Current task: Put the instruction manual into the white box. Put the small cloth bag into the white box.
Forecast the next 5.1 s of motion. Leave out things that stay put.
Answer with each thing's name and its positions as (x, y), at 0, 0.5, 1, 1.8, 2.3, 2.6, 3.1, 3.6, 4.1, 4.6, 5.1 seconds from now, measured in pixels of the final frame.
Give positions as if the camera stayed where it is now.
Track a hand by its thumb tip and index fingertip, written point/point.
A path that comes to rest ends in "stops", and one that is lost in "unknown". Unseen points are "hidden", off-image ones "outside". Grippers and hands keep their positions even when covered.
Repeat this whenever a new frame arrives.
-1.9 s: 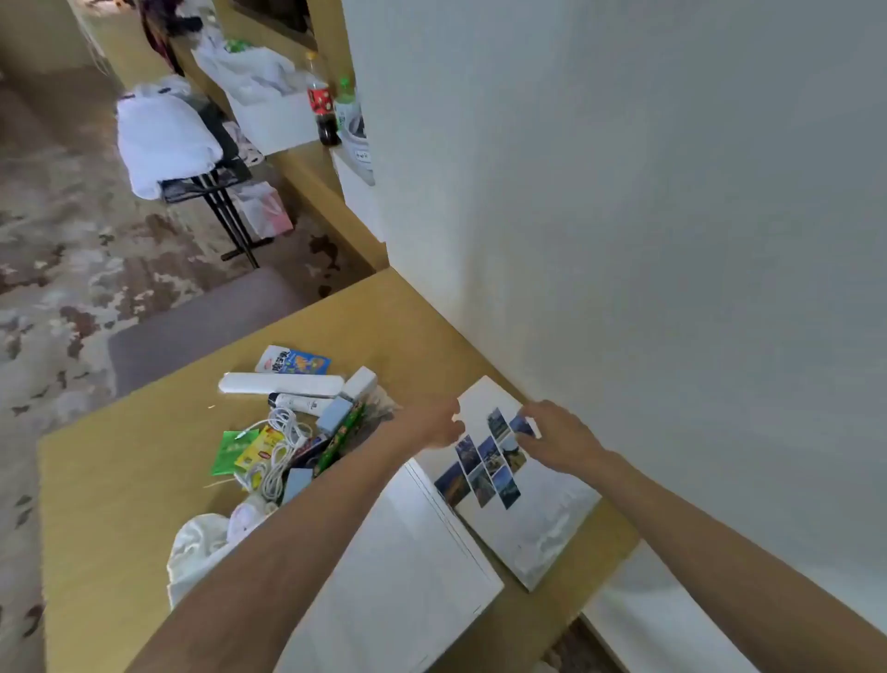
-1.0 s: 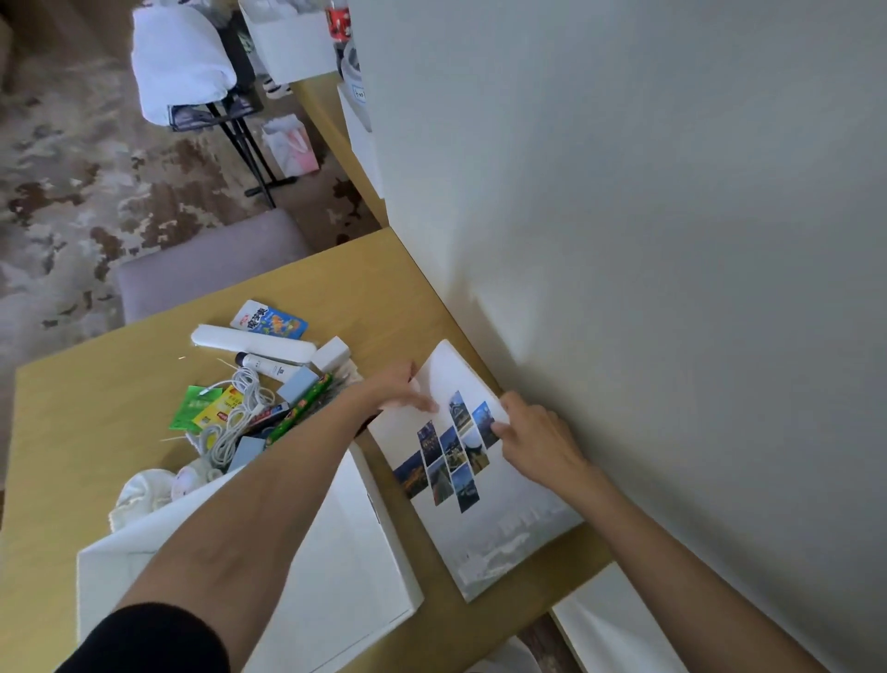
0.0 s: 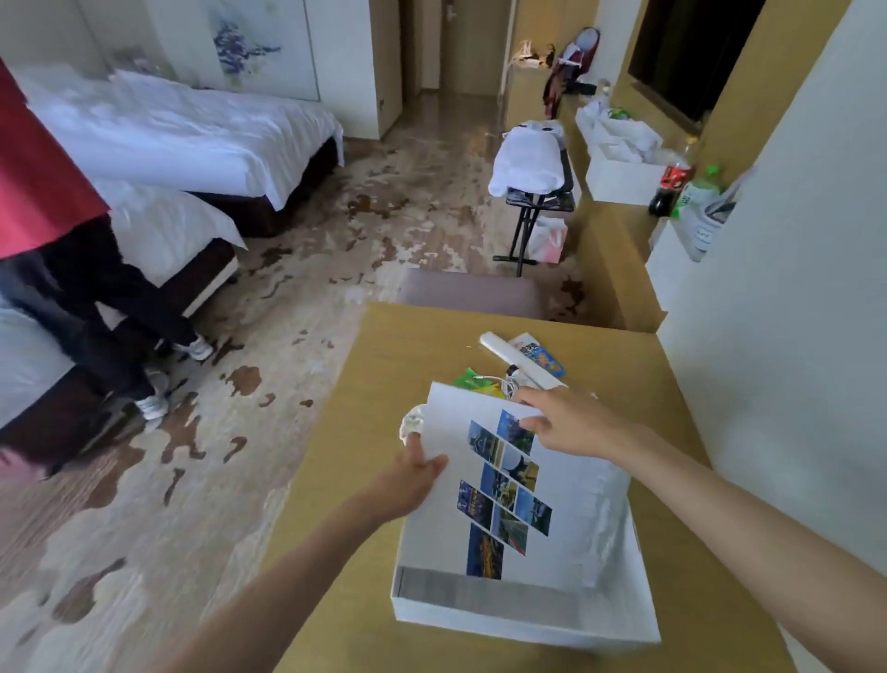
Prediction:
white instruction manual with photos: (513, 497) (512, 530) (510, 536) (514, 552) stops
small cream cloth bag: (413, 423) (413, 423) (413, 423) (413, 423) (413, 423) (413, 423) (423, 427) (430, 433) (414, 381) (466, 408) (477, 485)
small pink-patterned cloth bag: (459, 430) (459, 430) (459, 430) (459, 430) (459, 430) (459, 430) (459, 430) (453, 448) (447, 378) (490, 417) (490, 499)
left hand: (444, 455)/(429, 437) (433, 478)/(426, 456) (415, 451)/(420, 424) (474, 494)/(499, 467) (482, 495)/(484, 490) (423, 416)/(435, 412) (408, 427)/(406, 416) (422, 429)/(423, 422) (407, 378)/(411, 380) (466, 396)/(474, 405) (485, 487)/(473, 473)
right hand: (523, 418)/(515, 405) (519, 455)/(503, 441) (515, 463)/(503, 442) (568, 518)/(553, 479) (538, 499)/(532, 476) (526, 428)/(516, 416) (470, 424)/(453, 416) (471, 434)/(437, 438) (450, 372)/(455, 380) (496, 405)/(522, 423) (495, 476)/(502, 479)

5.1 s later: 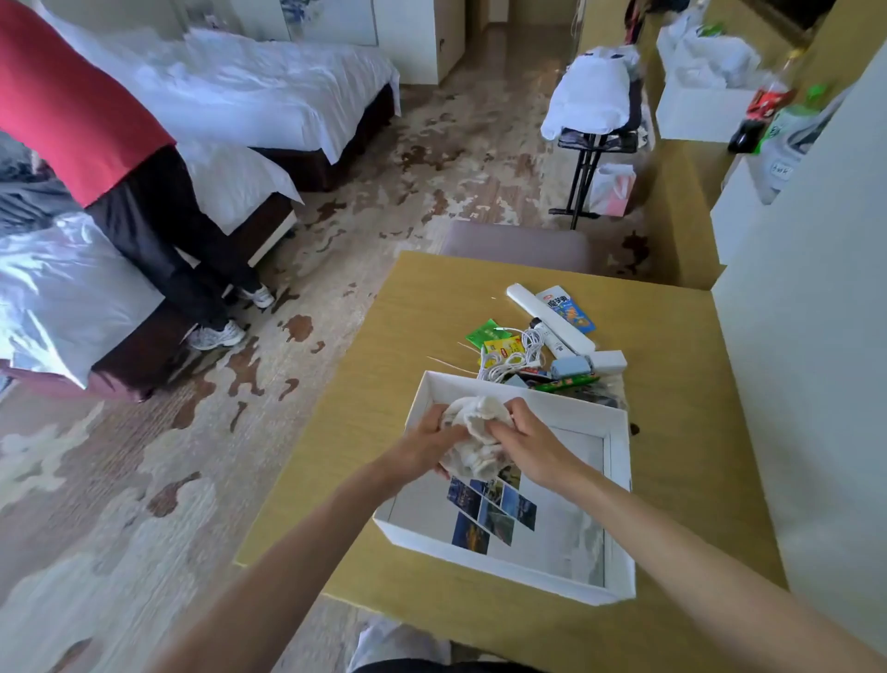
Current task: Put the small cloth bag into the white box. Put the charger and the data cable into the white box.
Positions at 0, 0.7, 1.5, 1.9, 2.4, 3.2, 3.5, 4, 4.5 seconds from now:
small cream cloth bag: (468, 427) (464, 411) (444, 409) stops
small pink-patterned cloth bag: (478, 441) (461, 436) (443, 435) (444, 435) (450, 432) stops
coiled white data cable: hidden hidden hidden hidden hidden (490, 375) (483, 369) (448, 327) (435, 383)
light blue charger: hidden hidden hidden hidden hidden (506, 388) (507, 389) (525, 326) (532, 389)
left hand: (472, 428)/(466, 415) (432, 437)/(459, 411) (414, 419)/(405, 404) (409, 425)/(399, 434) (415, 383)/(417, 377) (494, 380)/(481, 377) (483, 362)/(476, 370) (451, 327)/(469, 329) (447, 380)/(457, 380)
right hand: (484, 420)/(493, 423) (472, 419)/(464, 412) (441, 426)/(445, 406) (441, 418)/(455, 420) (511, 378)/(515, 377) (520, 389)/(506, 376) (521, 388)/(503, 378) (526, 338)/(530, 332) (530, 381)/(515, 384)

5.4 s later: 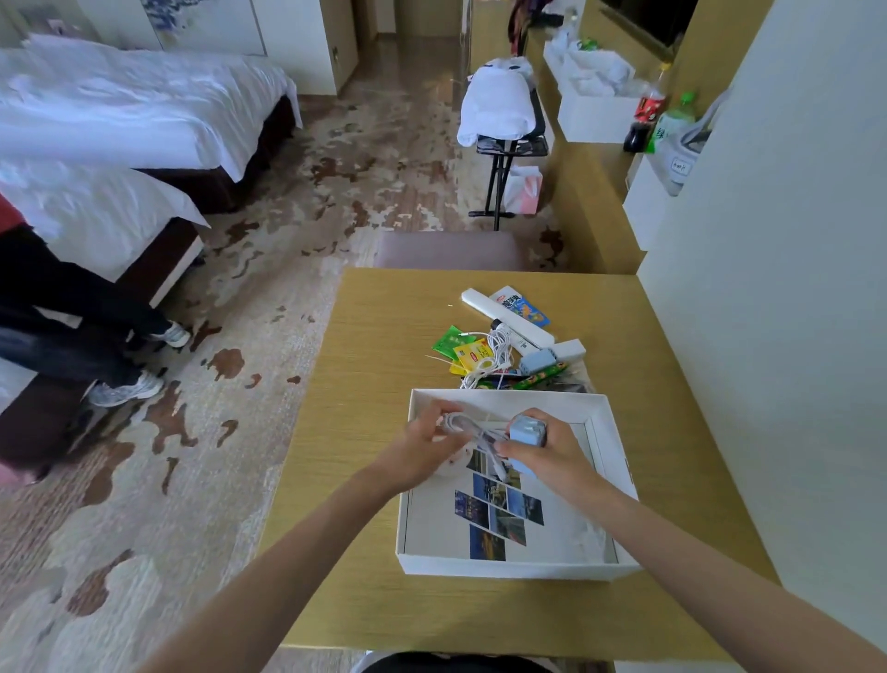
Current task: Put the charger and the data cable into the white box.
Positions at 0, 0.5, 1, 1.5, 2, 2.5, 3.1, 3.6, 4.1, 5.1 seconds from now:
coiled white data cable: (474, 433) (448, 484) stops
light blue charger: (527, 433) (490, 472) (493, 463) (441, 535) (426, 545) stops
coiled white data cable: (478, 373) (478, 373) (478, 373) (478, 373) (478, 373) (478, 373) (482, 371) (480, 381) (477, 335) (501, 446)
white earbuds case: hidden hidden hidden hidden hidden hidden (516, 415) (507, 419) (530, 348) (531, 500)
left hand: (468, 432)/(464, 414) (428, 452)/(414, 407) (412, 435)/(409, 419) (409, 439)/(408, 428) (407, 436)/(408, 426) (407, 392)/(417, 385) (480, 374)/(470, 371) (476, 379)/(472, 365) (480, 334)/(474, 327) (499, 454)/(496, 431)
right hand: (494, 449)/(508, 438) (473, 495)/(477, 482) (468, 480)/(479, 457) (434, 552)/(418, 520) (426, 548)/(413, 530) (500, 375)/(487, 378) (518, 407)/(507, 396) (509, 407)/(516, 404) (528, 345)/(528, 331) (516, 490)/(514, 435)

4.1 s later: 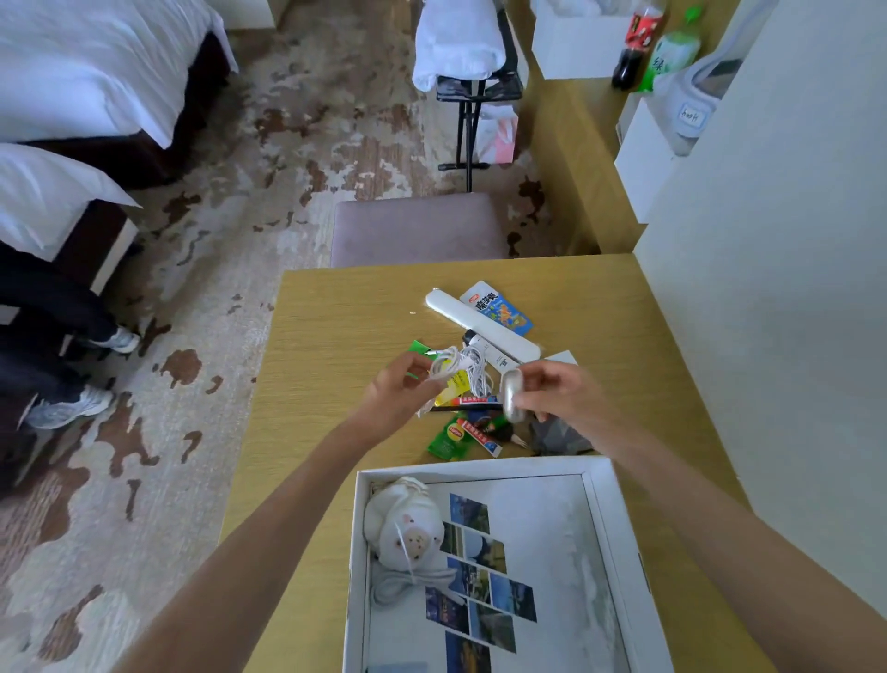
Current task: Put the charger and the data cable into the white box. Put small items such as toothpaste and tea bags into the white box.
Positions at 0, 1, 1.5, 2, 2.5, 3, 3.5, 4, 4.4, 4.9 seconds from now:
coiled white data cable: (443, 372) (482, 565) (518, 546) (494, 499) stops
white earbuds case: (511, 394) (522, 606) (520, 592) stops
green wrapped sausage stick: (523, 411) (523, 411) (523, 411) (523, 411) (523, 411) (523, 411) (504, 423) (537, 391) (543, 395) (474, 650)
small red and blue toothpaste tube: (480, 436) (480, 436) (480, 436) (480, 436) (480, 436) (480, 436) (480, 436) (480, 442) (436, 402) (409, 561)
left hand: (446, 380)/(437, 372) (475, 588)/(469, 551) (497, 563)/(492, 537) (413, 491)/(429, 469) (397, 483)/(400, 461) (408, 432)/(406, 439) (448, 422)/(453, 414) (464, 429)/(468, 421) (451, 411)/(440, 404) (400, 588)/(394, 566)
right hand: (509, 402)/(508, 379) (501, 635)/(496, 528) (516, 547)/(510, 535) (504, 513)/(504, 498) (506, 500)/(514, 484) (537, 408)/(526, 407) (524, 413)/(499, 407) (548, 399)/(539, 384) (556, 414)/(550, 390) outside/(478, 661)

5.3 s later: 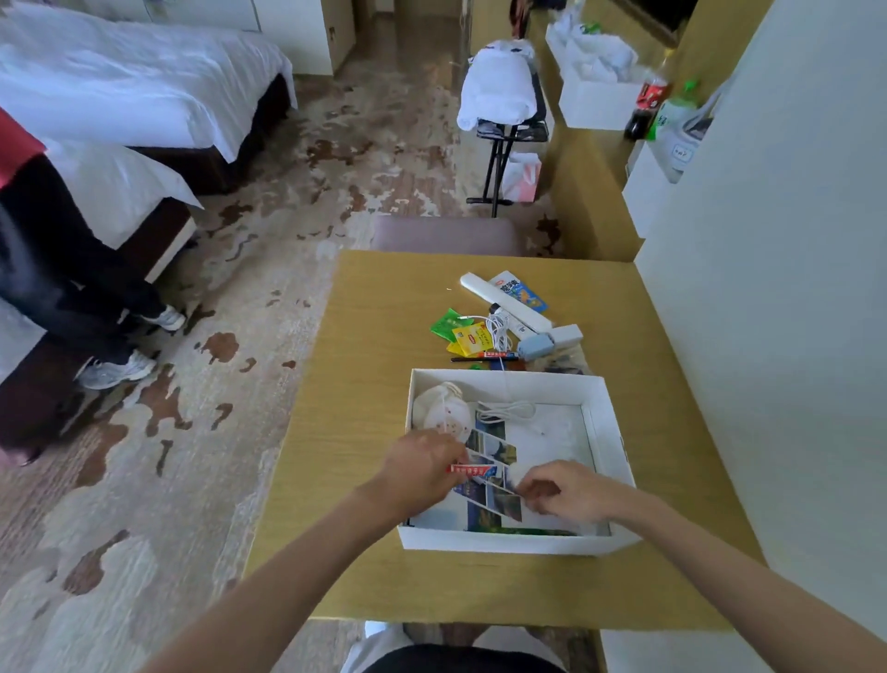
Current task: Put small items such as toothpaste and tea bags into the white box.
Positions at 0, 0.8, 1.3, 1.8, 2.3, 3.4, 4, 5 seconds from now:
small red and blue toothpaste tube: (474, 470) (493, 496) stops
green Lipton tea bag: (482, 367) (482, 367) (482, 367) (482, 367) (471, 360) (528, 435) stops
light blue charger: (535, 344) (535, 344) (535, 344) (528, 347) (539, 320) (602, 436) (504, 487) (477, 522)
left hand: (468, 466)/(468, 454) (500, 450)/(489, 460) (459, 339)/(460, 346) (484, 372)/(467, 362) (482, 377)/(466, 364) (515, 416)/(508, 417) (436, 410)/(446, 403) (413, 417)/(416, 395)
right hand: (530, 503)/(517, 497) (578, 432)/(568, 428) (550, 355)/(549, 359) (543, 351)/(528, 335) (530, 331)/(541, 313) (590, 456)/(595, 428) (500, 505)/(501, 479) (479, 528)/(474, 509)

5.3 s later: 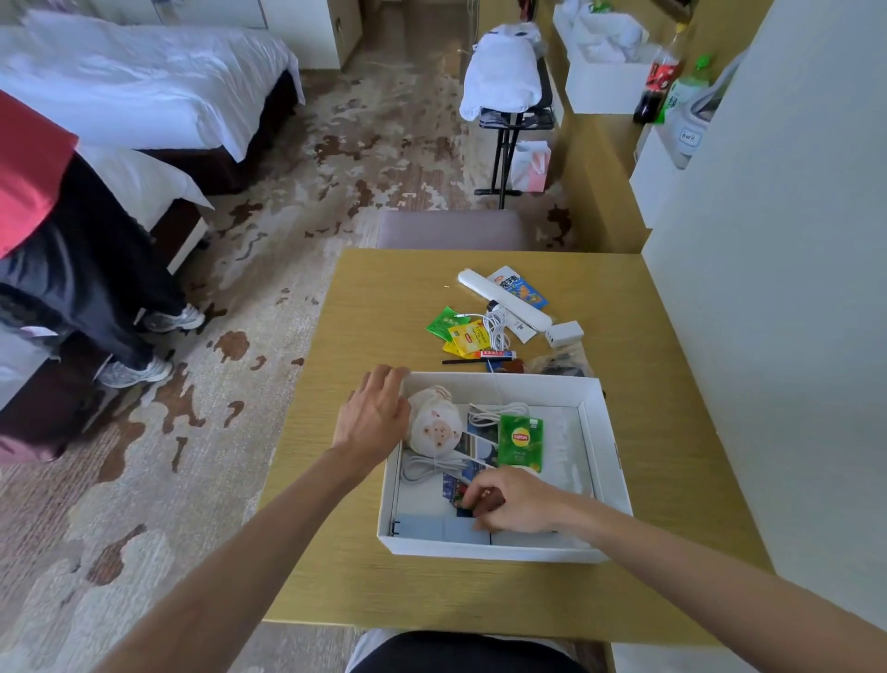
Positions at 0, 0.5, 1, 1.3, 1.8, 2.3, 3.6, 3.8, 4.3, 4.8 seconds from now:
white charger: (564, 333) (564, 333) (557, 336) (562, 325) (552, 371) (543, 475) (518, 532) stops
coiled white data cable: (495, 329) (495, 329) (501, 338) (498, 337) (481, 332) (476, 476) (454, 475) (444, 481) (441, 476) (452, 479)
left hand: (399, 396)/(404, 371) (459, 341)/(470, 338) (481, 326)/(514, 315) (490, 326)/(498, 327) (470, 341)/(474, 326) (455, 476)/(467, 457) (413, 463)/(451, 442) (408, 460)/(441, 444) (415, 462)/(445, 444) (443, 358)/(452, 358)
right hand: (473, 524)/(461, 507) (548, 356)/(533, 349) (576, 347)/(562, 325) (573, 343)/(566, 315) (559, 387)/(547, 352) (552, 491)/(535, 455) (453, 493)/(459, 465) (456, 484)/(459, 472) (467, 477)/(467, 465) (539, 359)/(528, 362)

